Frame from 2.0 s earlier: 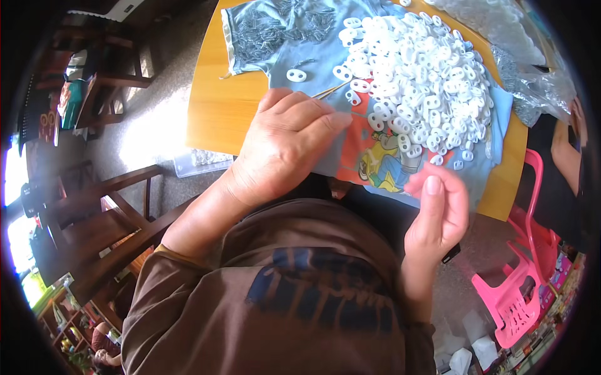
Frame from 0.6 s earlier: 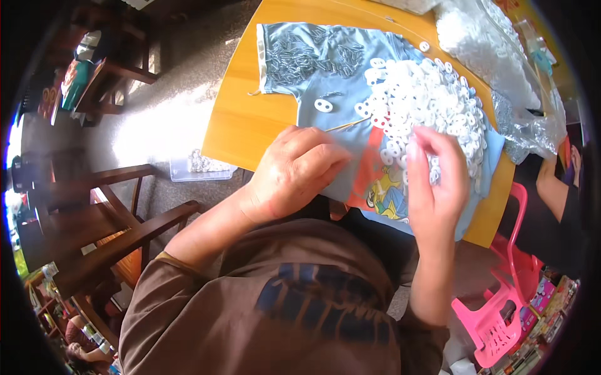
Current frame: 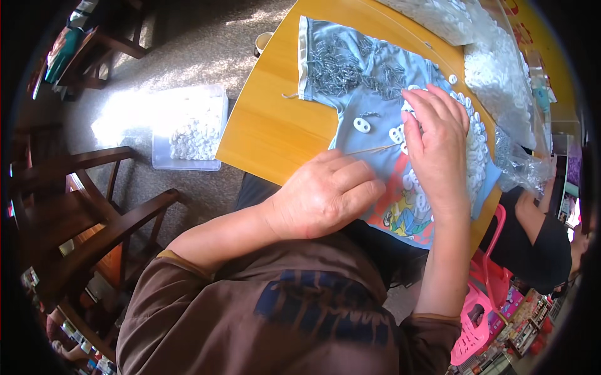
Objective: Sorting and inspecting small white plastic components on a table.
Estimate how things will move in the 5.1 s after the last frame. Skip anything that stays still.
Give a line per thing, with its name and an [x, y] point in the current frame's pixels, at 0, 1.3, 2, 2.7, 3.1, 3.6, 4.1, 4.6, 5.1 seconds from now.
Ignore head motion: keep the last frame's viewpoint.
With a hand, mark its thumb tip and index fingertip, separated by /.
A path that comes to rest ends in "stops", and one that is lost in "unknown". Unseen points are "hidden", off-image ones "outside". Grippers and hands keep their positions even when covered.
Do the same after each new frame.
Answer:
small white cord-lock insert: hidden hidden [400, 216] [400, 224] [399, 223] [398, 220] [394, 210] [384, 201] [338, 174]
small metal spring: hidden hidden hidden hidden hidden hidden [399, 217] [376, 199] [348, 179]
left hand: [359, 200]/[377, 186] [358, 202]/[376, 188] [393, 217]/[398, 209] [392, 222]/[401, 218] [390, 222]/[397, 218] [386, 220]/[395, 212] [388, 212]/[392, 204] [377, 206]/[382, 199] [330, 176]/[336, 167]
right hand: [410, 115]/[410, 98] [417, 104]/[421, 107] [410, 226]/[423, 210] [407, 232]/[421, 220] [403, 228]/[417, 223] unknown

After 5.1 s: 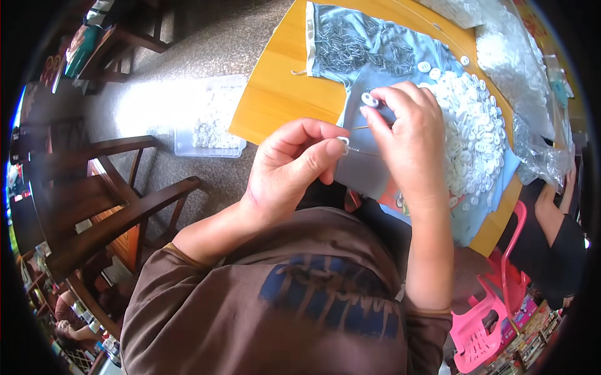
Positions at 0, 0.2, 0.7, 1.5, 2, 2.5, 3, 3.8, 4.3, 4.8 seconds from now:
white oval cord-lock shell: [369, 99] [367, 97] [407, 179] [419, 204] [410, 197] [417, 211] [417, 222] [409, 217] [408, 222] [398, 225]
small white cord-lock insert: [344, 144] [341, 143] [373, 168] [401, 199] [400, 197] [407, 206] [407, 218] [403, 216] [402, 222] hidden
small metal spring: [354, 150] [351, 147] [383, 174] [407, 203] hidden hidden hidden hidden hidden hidden
left hand: [335, 146]/[342, 138] [332, 143]/[339, 135] [363, 164]/[371, 157] [393, 195]/[399, 189] [393, 198]/[398, 191] [391, 217]/[407, 191] [392, 228]/[411, 203] [388, 226]/[398, 211] [386, 230]/[396, 216] [385, 233]/[394, 225]
right hand: [375, 107]/[382, 98] [375, 105]/[381, 101] [420, 174]/[412, 158] [429, 208]/[429, 190] [415, 201]/[421, 189] [404, 218]/[420, 192] [401, 231]/[418, 202] [404, 227]/[411, 205] [406, 235]/[409, 204] [403, 233]/[404, 214]

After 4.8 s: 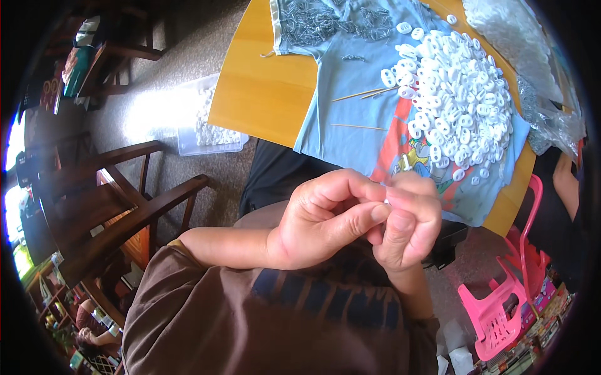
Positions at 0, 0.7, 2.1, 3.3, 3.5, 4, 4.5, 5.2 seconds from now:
white oval cord-lock shell: [387, 202] [367, 194] hidden hidden hidden hidden hidden hidden
left hand: [374, 212]/[384, 203] [347, 195]/[361, 181] [352, 100]/[356, 90] [409, 134]/[421, 122] [406, 117]/[418, 103] [408, 136]/[417, 116] [360, 138]/[364, 130] [348, 136]/[349, 127]
right hand: [394, 211]/[394, 188] [372, 214]/[389, 175] [442, 210]/[448, 198] [440, 202]/[447, 191] [441, 201]/[448, 191] [443, 197]/[448, 187] [417, 69]/[418, 55] [396, 45]/[402, 44]

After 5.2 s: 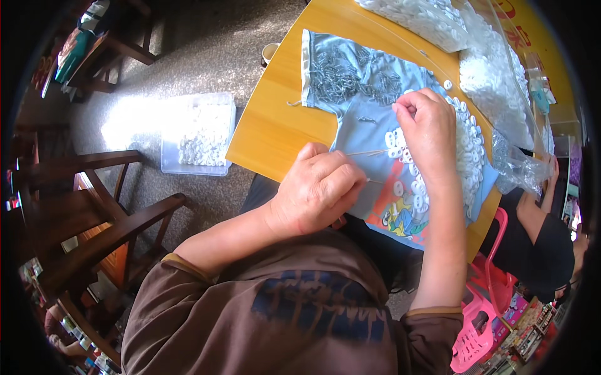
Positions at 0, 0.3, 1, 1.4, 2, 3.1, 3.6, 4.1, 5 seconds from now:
small white cord-lock insert: hidden [360, 164] [388, 205] [388, 203] [390, 210] [386, 212] [382, 211] [388, 210] [358, 186]
small metal spring: hidden hidden hidden hidden hidden hidden hidden [396, 214] [367, 189]
left hand: [353, 185]/[358, 180] [353, 173]/[354, 160] [382, 210]/[384, 197] [382, 211]/[384, 198] [380, 220]/[383, 210] [374, 221]/[381, 208] [369, 219]/[377, 207] [379, 218]/[382, 206] [350, 193]/[349, 181]
right hand: [400, 107]/[405, 107] [409, 126]/[412, 131] [406, 207]/[401, 206] [399, 209]/[400, 207] [395, 216]/[397, 215] [393, 215]/[397, 213] [388, 215]/[390, 214] [396, 217]/[399, 212] [409, 196]/[415, 187]

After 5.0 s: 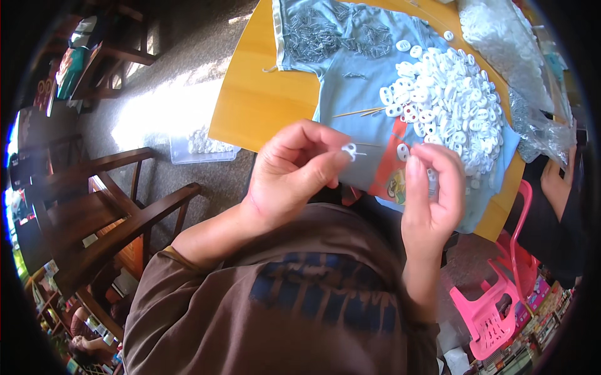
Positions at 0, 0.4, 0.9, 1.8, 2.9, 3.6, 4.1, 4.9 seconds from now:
small white cord-lock insert: [349, 150] [349, 143] [362, 155] [383, 174] [387, 175] [390, 178] [397, 186] [403, 203]
small metal spring: [361, 154] [361, 146] [374, 160] [396, 176] [398, 177] hidden hidden hidden
white oval cord-lock shell: hidden [393, 104] [416, 159] [416, 173] [410, 177] [402, 177] [407, 184] [411, 206]
left hand: [341, 160]/[338, 146] [340, 152]/[339, 136] [352, 164]/[361, 137] [377, 180]/[383, 158] [387, 183]/[392, 164] [384, 187]/[392, 167] [383, 190]/[398, 165] [388, 220]/[401, 192]
right hand: [414, 160]/[420, 148] [406, 114]/[404, 96] [420, 164]/[420, 152] [425, 183]/[421, 152] [422, 175]/[409, 154] [406, 179]/[408, 162] [408, 195]/[413, 174] [407, 223]/[414, 187]

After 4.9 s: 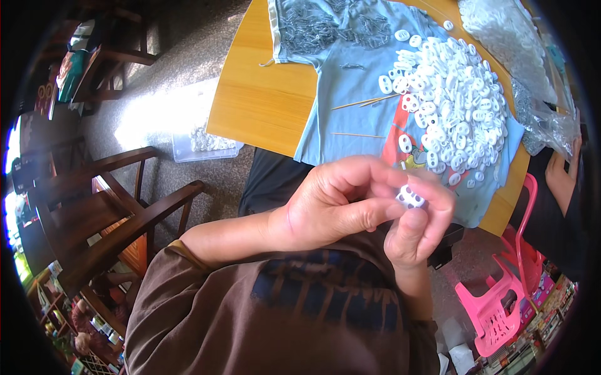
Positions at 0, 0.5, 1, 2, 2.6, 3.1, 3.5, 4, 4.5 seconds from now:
small white cord-lock insert: hidden hidden hidden hidden hidden hidden [412, 103] [421, 181] [427, 187]
wooden toothpick: [376, 101] [376, 101] [376, 101] hidden hidden [390, 121] [395, 114] stops
left hand: [388, 213]/[401, 184] [387, 219]/[395, 199] [389, 212]/[395, 194] [155, 117]/[147, 106] [381, 83]/[378, 71] [396, 90]/[399, 75] [401, 105]/[400, 95] [412, 182]/[417, 171] [403, 123]/[398, 112]
right hand: [409, 215]/[415, 178] [417, 219]/[412, 188] [415, 217]/[409, 185] [395, 182]/[403, 169] [402, 195]/[412, 185] [397, 192]/[407, 182] [409, 188]/[417, 177] [425, 189]/[430, 180] [430, 192]/[431, 187]

